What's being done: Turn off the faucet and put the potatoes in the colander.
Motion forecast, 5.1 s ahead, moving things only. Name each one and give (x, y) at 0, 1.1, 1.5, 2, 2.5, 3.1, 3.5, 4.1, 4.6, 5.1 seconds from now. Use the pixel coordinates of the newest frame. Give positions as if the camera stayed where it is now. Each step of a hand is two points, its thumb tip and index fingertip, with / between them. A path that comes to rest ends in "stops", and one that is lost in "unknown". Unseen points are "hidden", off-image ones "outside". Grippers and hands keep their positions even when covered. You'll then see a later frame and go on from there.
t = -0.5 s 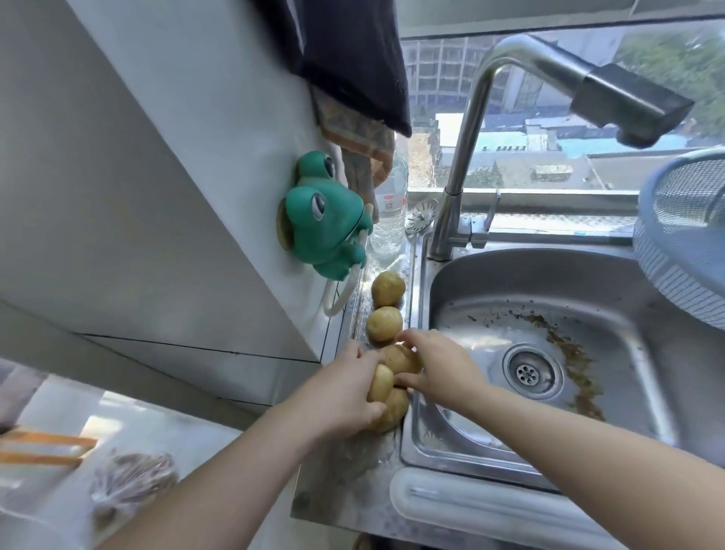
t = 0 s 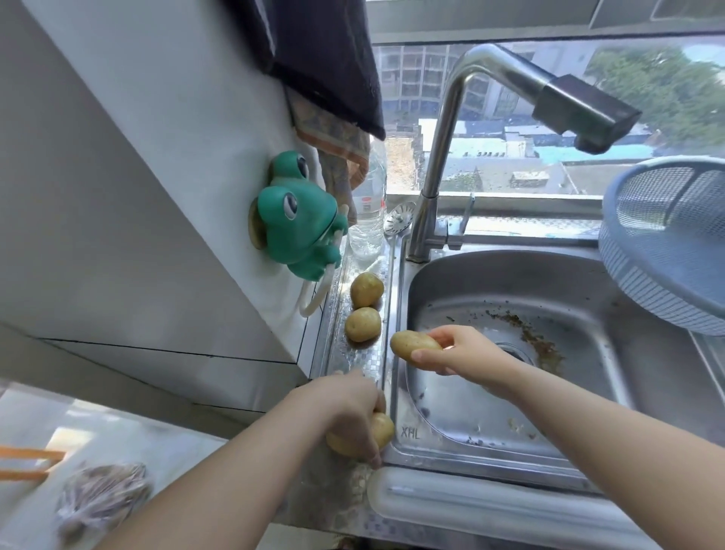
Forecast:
round yellow-brown potato: (366, 289) (366, 289) (366, 289) (366, 289) (366, 289) (366, 289) (366, 292) (413, 321) outside (706, 291)
round yellow potato: (362, 325) (362, 325) hidden hidden hidden hidden (376, 320) (394, 342) (702, 234) (703, 230)
oblong yellow potato: (413, 346) outside outside outside outside outside outside outside outside hidden
oval pale yellow potato: (343, 441) (713, 213) (713, 241) (718, 254) (695, 249) stops
oval yellow-brown potato: (379, 430) (673, 195) (694, 209) (709, 220) (689, 225) stops
left hand: (383, 464)/(373, 424) outside outside/(695, 236) outside outside (407, 314)/(405, 282) (370, 331)/(365, 298) (390, 346)/(383, 339) (707, 253)/(702, 208) (695, 222)/(681, 221)
right hand: (409, 358)/(414, 352) outside outside outside outside (423, 333)/(417, 325) (386, 295)/(356, 270) (416, 329)/(416, 304) outside outside/(719, 260)

